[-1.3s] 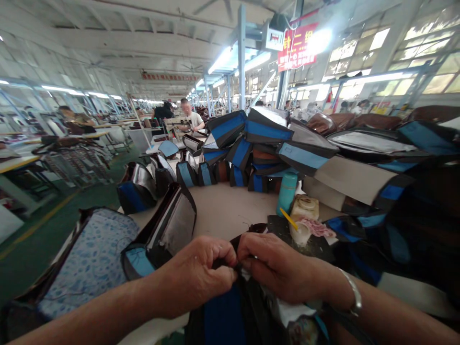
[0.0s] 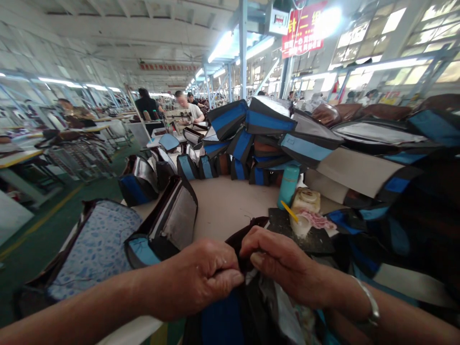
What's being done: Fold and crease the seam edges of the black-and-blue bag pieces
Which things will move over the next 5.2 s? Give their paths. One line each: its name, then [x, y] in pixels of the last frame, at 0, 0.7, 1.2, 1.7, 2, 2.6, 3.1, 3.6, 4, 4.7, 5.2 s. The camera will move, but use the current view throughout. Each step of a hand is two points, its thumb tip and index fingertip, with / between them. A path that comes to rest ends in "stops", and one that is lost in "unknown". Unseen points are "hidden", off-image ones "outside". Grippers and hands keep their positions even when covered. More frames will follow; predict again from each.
black bag with blue and brown side panels: [234, 314] [239, 297] [242, 294] [243, 301] [245, 304] [237, 300] [238, 303] [239, 298] [239, 303] [234, 309] [237, 316]
left hand: [244, 278]/[223, 289] [229, 264]/[211, 274] [230, 251]/[216, 273] [230, 272]/[236, 277] [228, 273]/[235, 277] [241, 264]/[223, 286] [240, 272]/[229, 280] [232, 248]/[228, 272] [227, 269]/[219, 284] [217, 298]/[215, 280] [238, 314]/[240, 297]
right hand: [253, 264]/[244, 268] [239, 273]/[256, 274] [240, 265]/[259, 272] [254, 299]/[248, 273] [246, 289]/[255, 283] [246, 266]/[262, 280] [246, 277]/[262, 281] [245, 269]/[263, 280] [245, 270]/[256, 281] [249, 274]/[245, 272] [257, 275]/[252, 285]

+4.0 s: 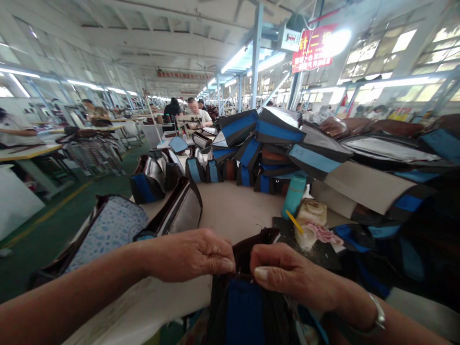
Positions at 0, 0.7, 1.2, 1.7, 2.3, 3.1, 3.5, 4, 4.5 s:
black bag with blue and brown side panels: [248, 305] [243, 311] [245, 318] [241, 317] [241, 319] [240, 312] [242, 314] [219, 304] [269, 321]
left hand: [238, 270]/[228, 284] [227, 297]/[224, 280] [248, 315]/[249, 300] [256, 285]/[232, 298] [243, 292]/[237, 304] [229, 285]/[219, 296] [225, 286]/[218, 292] [213, 214]/[206, 253] [265, 245]/[264, 233]
right hand: [256, 271]/[265, 285] [258, 277]/[253, 276] [265, 280]/[260, 289] [270, 287]/[252, 287] [254, 298]/[261, 298] [246, 289]/[263, 292] [249, 279]/[265, 291] [258, 268]/[259, 269] [261, 270]/[270, 278]

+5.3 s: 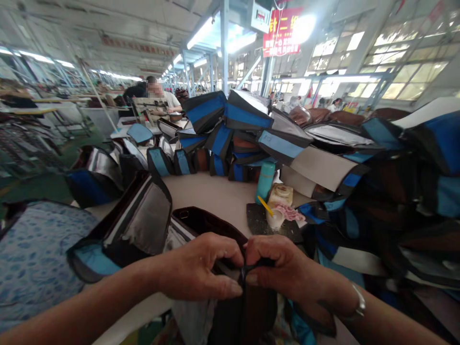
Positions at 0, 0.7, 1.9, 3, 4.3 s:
black bag with blue and brown side panels: [226, 302] [218, 304] [232, 297] [189, 326] [198, 326]
left hand: [243, 300]/[241, 281] [230, 292]/[229, 286] [232, 300]/[226, 310] [186, 316]/[184, 309] [197, 309]/[194, 312]
right hand: [247, 284]/[251, 278] [241, 287]/[239, 279] [256, 271]/[253, 282] [201, 344]/[206, 295] [208, 324]/[214, 292]

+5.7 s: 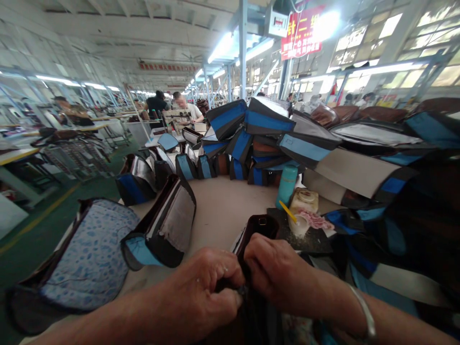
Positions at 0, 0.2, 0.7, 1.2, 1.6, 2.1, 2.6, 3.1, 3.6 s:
black bag with blue and brown side panels: [250, 302] [247, 301] [244, 300] [243, 300] [244, 299] [248, 299] [247, 304] [236, 309] [245, 311]
left hand: [228, 301]/[229, 304] [226, 295]/[231, 299] [226, 295]/[225, 299] [223, 296]/[228, 299] [222, 301]/[222, 302] [226, 290]/[226, 295] [222, 284]/[229, 298] [237, 269]/[226, 300] [245, 284]/[232, 302]
right hand: [254, 265]/[250, 273] [257, 269]/[249, 267] [253, 286]/[244, 288] [248, 292]/[242, 280] [252, 280]/[245, 288] [243, 271]/[252, 283] [243, 292]/[251, 295] [257, 288]/[242, 295] [263, 268]/[248, 266]

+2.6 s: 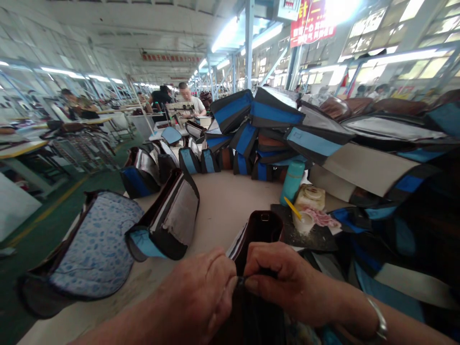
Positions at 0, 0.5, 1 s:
black bag with blue and brown side panels: [252, 305] [241, 310] [249, 312]
left hand: [226, 283]/[233, 297] [241, 268]/[230, 299] [250, 284]/[236, 302]
right hand: [248, 292]/[256, 296] [262, 289]/[246, 295] [269, 269]/[253, 266]

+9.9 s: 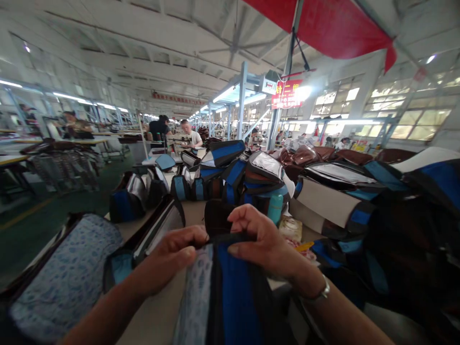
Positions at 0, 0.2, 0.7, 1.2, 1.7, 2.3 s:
black-and-blue bag with floral lining: [226, 292] [237, 329] outside [247, 341] [241, 341] outside
left hand: [209, 257]/[208, 261] [229, 302]/[220, 291] [259, 339]/[241, 332] [252, 329]/[242, 326] [239, 313]/[227, 320] [255, 318]/[227, 333]
right hand: [226, 261]/[229, 229] [245, 292]/[240, 252] [268, 338]/[257, 299] [256, 325]/[261, 310] [256, 312]/[250, 309] [270, 332]/[251, 339]

